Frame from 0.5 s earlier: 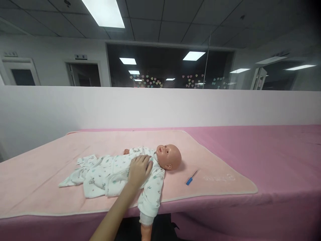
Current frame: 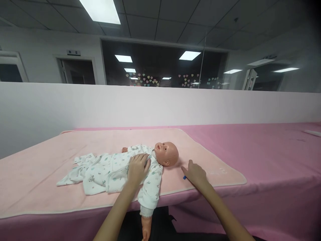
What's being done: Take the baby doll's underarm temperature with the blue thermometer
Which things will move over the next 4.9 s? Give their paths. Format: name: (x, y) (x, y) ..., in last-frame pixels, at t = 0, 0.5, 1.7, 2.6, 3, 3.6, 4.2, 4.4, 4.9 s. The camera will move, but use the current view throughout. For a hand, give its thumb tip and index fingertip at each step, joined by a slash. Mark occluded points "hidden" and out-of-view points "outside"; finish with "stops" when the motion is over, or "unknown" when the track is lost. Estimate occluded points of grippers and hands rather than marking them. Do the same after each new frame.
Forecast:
blue and white thermometer: (187, 176) (185, 144) (158, 144) (156, 164) (155, 174) (178, 176) stops
left hand: (150, 160)/(150, 157) (149, 160)/(150, 158) (148, 164)/(150, 159) (148, 165)/(150, 158) (149, 165)/(151, 158) (151, 167)/(154, 158) (144, 162)/(146, 159) (145, 162)/(146, 159) (147, 157)/(148, 157)
right hand: (186, 166)/(189, 163) (176, 142)/(180, 145) (157, 130)/(157, 142) (148, 145)/(153, 137) (160, 159)/(160, 165) (182, 181)/(178, 177) (150, 161)/(143, 158) (151, 160)/(146, 156) (151, 159)/(147, 157)

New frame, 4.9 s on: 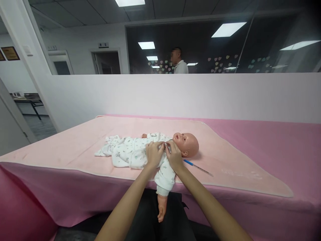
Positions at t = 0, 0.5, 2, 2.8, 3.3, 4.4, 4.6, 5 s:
left hand: (164, 144)/(165, 144) (163, 145)/(163, 145) (164, 145)/(165, 145) (162, 145)/(164, 145) (162, 145)/(164, 145) (153, 148)/(156, 147) (153, 149)/(157, 147) (153, 152)/(157, 151)

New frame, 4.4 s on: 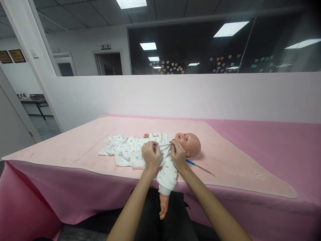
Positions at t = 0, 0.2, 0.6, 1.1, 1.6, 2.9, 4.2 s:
doll's white patterned onesie: (140, 153) (140, 153) (140, 154) (139, 157) (140, 156) (139, 151) (148, 154)
left hand: (155, 148)/(158, 147) (156, 148)/(160, 147) (156, 151)/(159, 150) (156, 153)/(158, 152) (156, 151)/(158, 151) (158, 148)/(158, 146) (149, 147)/(151, 147)

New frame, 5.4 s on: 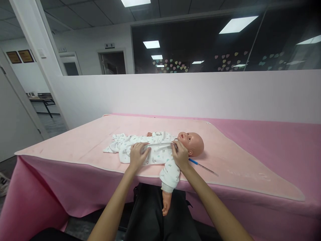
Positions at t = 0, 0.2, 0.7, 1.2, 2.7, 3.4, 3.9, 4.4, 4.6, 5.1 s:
blue and white thermometer: (202, 166) (202, 166) (202, 166) (202, 166) (199, 160) hidden hidden hidden hidden hidden
left hand: (150, 148)/(149, 145) (149, 147)/(149, 145) (147, 147)/(149, 146) (138, 145)/(142, 141) (158, 127)/(155, 131) (168, 128)/(166, 129) (142, 130)/(144, 131) (158, 127)/(157, 123) (160, 132)/(159, 132) (160, 133)/(154, 136)
right hand: (174, 145)/(171, 144) (174, 145)/(171, 144) (173, 145)/(171, 144) (175, 146)/(171, 143) (209, 166)/(205, 165) (166, 125)/(165, 129) (172, 131)/(172, 134) (184, 133)/(181, 134) (187, 132)/(185, 133) (195, 131)/(190, 134)

